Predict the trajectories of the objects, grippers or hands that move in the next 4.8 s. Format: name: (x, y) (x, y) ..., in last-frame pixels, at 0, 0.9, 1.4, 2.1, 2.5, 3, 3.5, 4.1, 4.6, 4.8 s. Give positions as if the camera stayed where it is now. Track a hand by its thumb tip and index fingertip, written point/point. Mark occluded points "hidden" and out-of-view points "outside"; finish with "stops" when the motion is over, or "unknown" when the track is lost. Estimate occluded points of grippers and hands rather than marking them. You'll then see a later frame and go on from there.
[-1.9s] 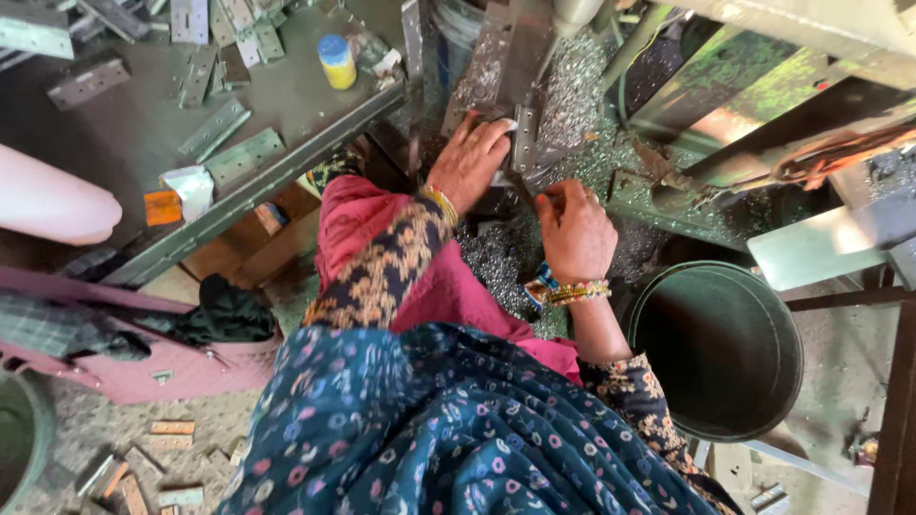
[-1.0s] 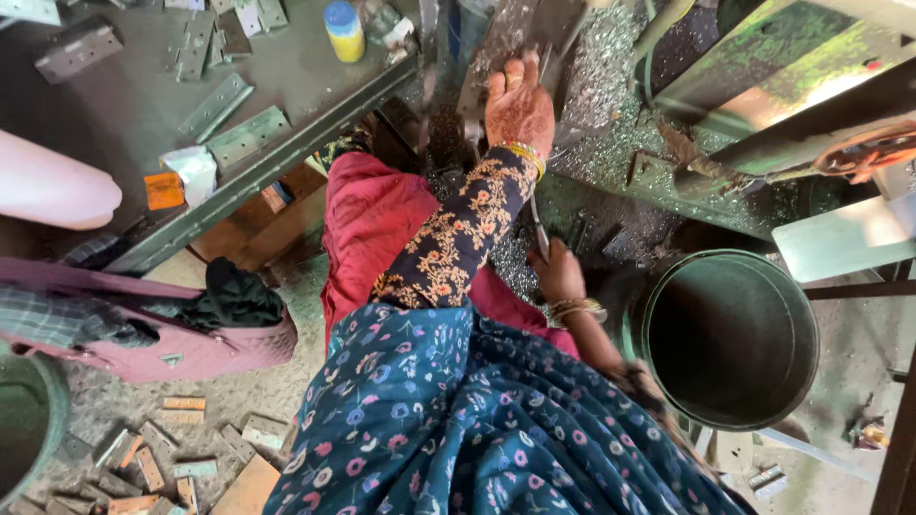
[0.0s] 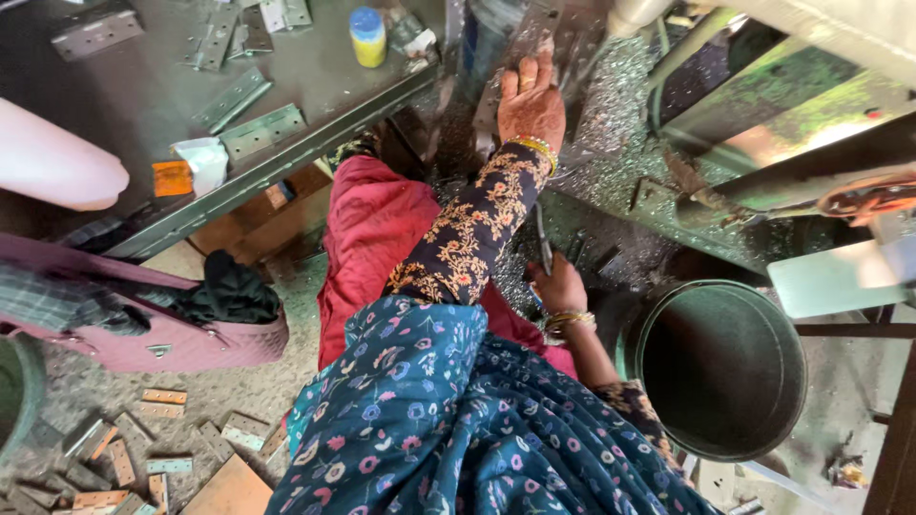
metal drill press lever: (544, 240) (560, 220) (560, 220) (552, 231) (556, 222) (553, 229) (543, 242) (544, 239) (566, 229) (566, 229)
steel hinge with holes: (263, 133) (249, 91) (483, 102) (564, 92) (560, 72) (565, 66) (572, 52) (568, 34) (564, 128) (584, 84)
left hand: (557, 97)/(550, 101) (274, 108)/(270, 102) (460, 103)/(464, 88) (560, 118)/(547, 108) (557, 114)/(548, 106) (557, 112)/(550, 100) (563, 90)/(556, 76) (564, 81)/(559, 67) (554, 145)/(564, 127) (577, 103)/(568, 92)
right hand: (534, 261)/(549, 266) (587, 205)/(596, 200) (583, 217)/(589, 212) (546, 249)/(567, 241) (547, 255)/(568, 253) (542, 256)/(561, 258) (539, 257)/(557, 256) (532, 264)/(553, 262) (585, 213)/(597, 202) (581, 217)/(593, 205)

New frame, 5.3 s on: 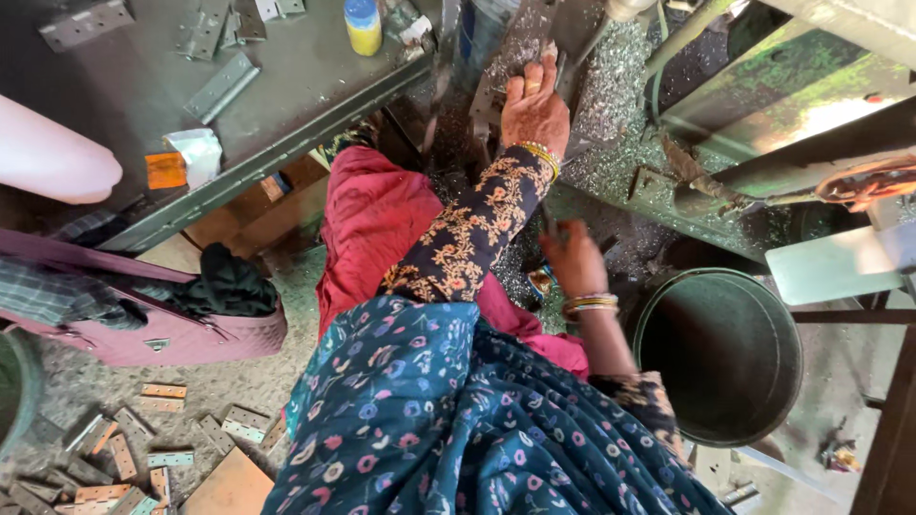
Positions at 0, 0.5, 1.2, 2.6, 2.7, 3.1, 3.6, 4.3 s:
steel hinge with holes: (555, 72) (558, 74) (563, 23) hidden hidden hidden hidden hidden
steel hinge with holes: (222, 87) (222, 87) (222, 87) (349, 55) (465, 86) (559, 96) (565, 71) (568, 45)
left hand: (553, 115)/(544, 111) (546, 115)/(537, 101) (552, 93)/(547, 98) (333, 75)/(319, 49) (435, 69)/(436, 42) (551, 138)/(544, 131) (548, 112)/(545, 101) (560, 81)/(555, 74)
right hand: (538, 237)/(557, 228) (529, 251)/(547, 255) (545, 241)/(563, 246) (582, 211)/(593, 201) (579, 215)/(589, 206) (549, 230)/(570, 222) (538, 249)/(558, 256) (533, 252)/(546, 254)

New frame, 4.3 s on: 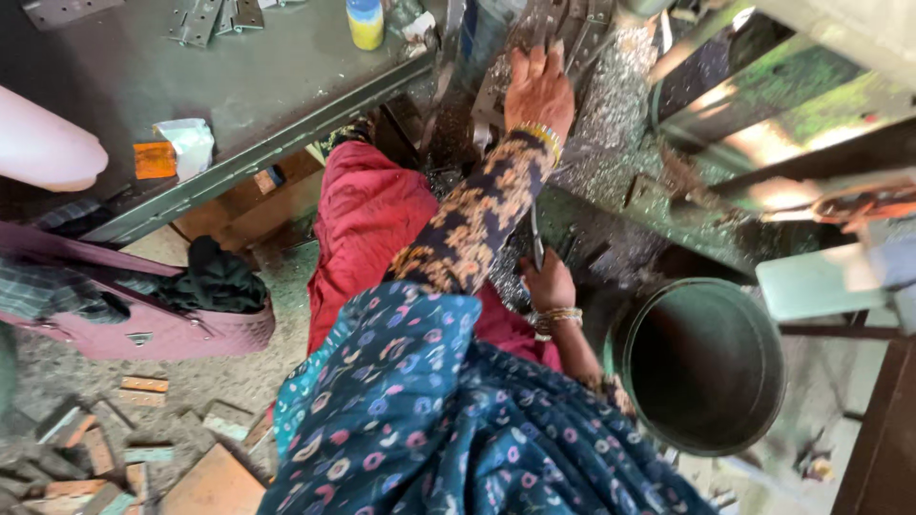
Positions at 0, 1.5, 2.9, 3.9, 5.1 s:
metal drill press lever: (537, 236) (556, 228) (540, 236) (562, 197) (562, 197)
steel hinge with holes: (570, 50) (556, 116) (562, 48) hidden hidden
left hand: (560, 86)/(555, 78) (539, 138)/(533, 115) (554, 88)/(545, 73) outside (546, 137)/(542, 132)
right hand: (526, 255)/(539, 258) (578, 220)/(584, 216) (525, 255)/(544, 256) (613, 168)/(619, 168) (564, 207)/(584, 195)

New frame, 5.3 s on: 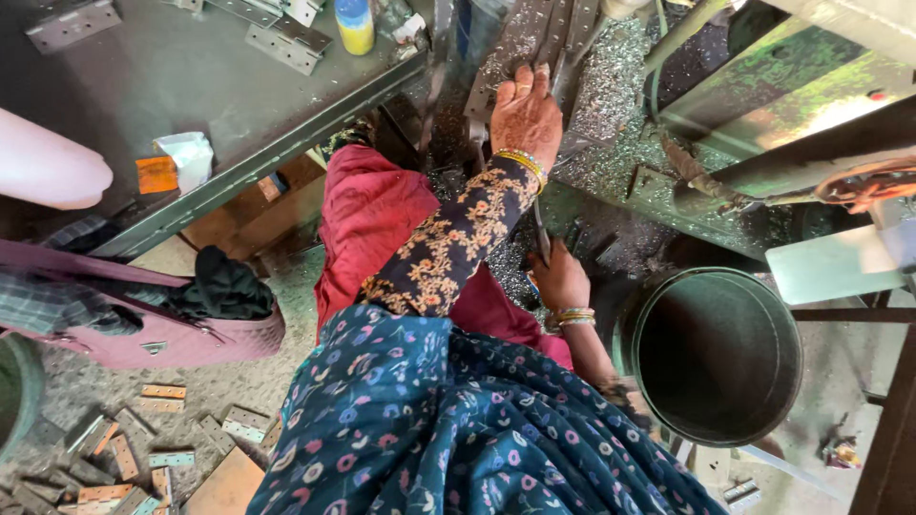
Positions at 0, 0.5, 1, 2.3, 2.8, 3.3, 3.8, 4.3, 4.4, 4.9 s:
metal drill press lever: (541, 233) (536, 233) (539, 230) (563, 207) (559, 206) (547, 226) (551, 220) (543, 222) (537, 234) (537, 228)
steel hinge with holes: (558, 79) (554, 72) (562, 53) (545, 130) (552, 106) (553, 76) (555, 74) (561, 56) (561, 55) (565, 39)
left hand: (545, 111)/(538, 105) (540, 116)/(534, 108) (552, 91)/(546, 82) (534, 147)/(544, 126) (549, 138)/(535, 122) (546, 113)/(538, 105) (543, 118)/(535, 110) (550, 99)/(542, 94) (552, 97)/(543, 86) (553, 85)/(546, 71)
right hand: (532, 244)/(554, 240) (525, 256)/(541, 252) (529, 249)/(545, 252) (588, 188)/(599, 178) (581, 196)/(591, 191) (536, 245)/(557, 241) (538, 243)/(555, 245) (537, 244)/(558, 246) (530, 250)/(550, 251) (528, 254)/(547, 251)

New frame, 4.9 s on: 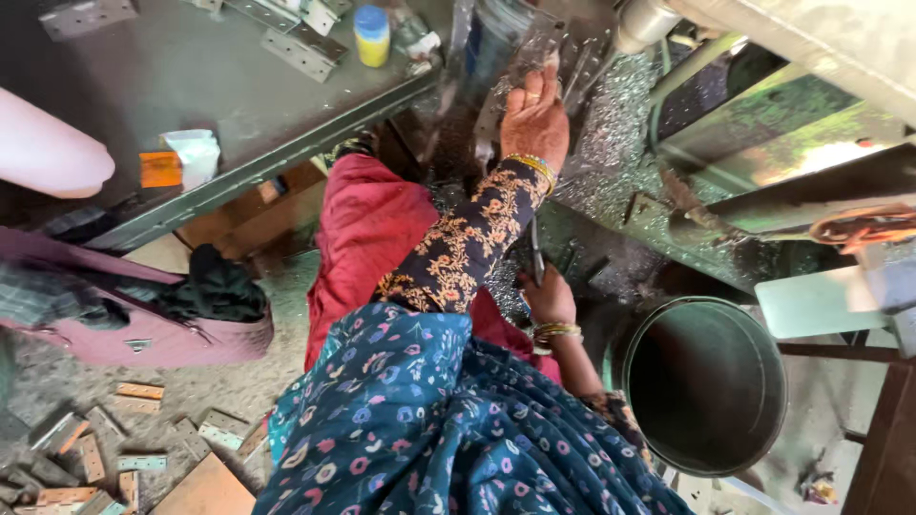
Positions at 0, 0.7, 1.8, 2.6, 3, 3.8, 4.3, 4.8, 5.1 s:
metal drill press lever: (535, 249) (557, 226) (557, 226) (545, 237) (547, 234) (550, 236) (542, 244) (580, 205) (571, 207)
steel hinge with holes: (303, 53) (303, 53) (332, 81) (568, 101) (567, 88) (572, 69) (575, 53) (527, 125) (540, 116)
left hand: (559, 111)/(553, 97) (422, 99)/(404, 75) (312, 86)/(314, 69) (553, 137)/(546, 131) (550, 132)/(545, 125) (557, 111)/(553, 104) (567, 86)/(564, 65) (513, 150)/(516, 122) (532, 139)/(524, 127)
right hand: (523, 274)/(542, 271) (594, 227)/(612, 217) (591, 202)/(599, 205) (536, 258)/(557, 254) (540, 263)/(558, 264) (541, 264)/(553, 266) (538, 267)/(557, 271) (553, 225)/(579, 213) (555, 218)/(572, 210)

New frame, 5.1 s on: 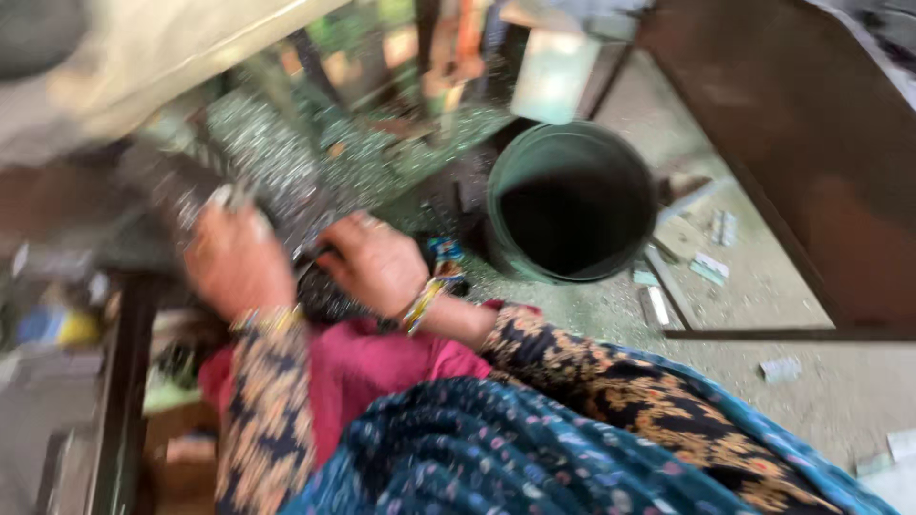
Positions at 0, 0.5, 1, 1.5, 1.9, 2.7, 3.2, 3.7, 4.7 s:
metal drill press lever: (309, 255) (330, 259) (379, 262) (382, 261) (379, 261) (393, 259) (342, 258) (342, 258) (371, 253)
steel hinge with holes: (243, 203) (264, 201) (248, 183) (243, 180) (234, 163) (202, 141) hidden hidden hidden
steel hinge with holes: (74, 466) (74, 466) (74, 466) (74, 466) (74, 466) (74, 466) (64, 447) (46, 461) (227, 190)
left hand: (259, 223)/(244, 224) (278, 232)/(269, 230) (274, 211)/(269, 210) (267, 204)/(250, 196) (261, 183)/(238, 172) (230, 166)/(211, 160) (91, 416)/(82, 414) (76, 450)/(29, 473) (272, 204)/(269, 204)
right hand: (324, 264)/(326, 244) (343, 253)/(345, 235) (386, 282)/(401, 263) (388, 280)/(404, 265) (386, 280)/(402, 267) (398, 276)/(412, 260) (337, 220)/(335, 207) (339, 226)/(341, 217) (386, 270)/(395, 256)

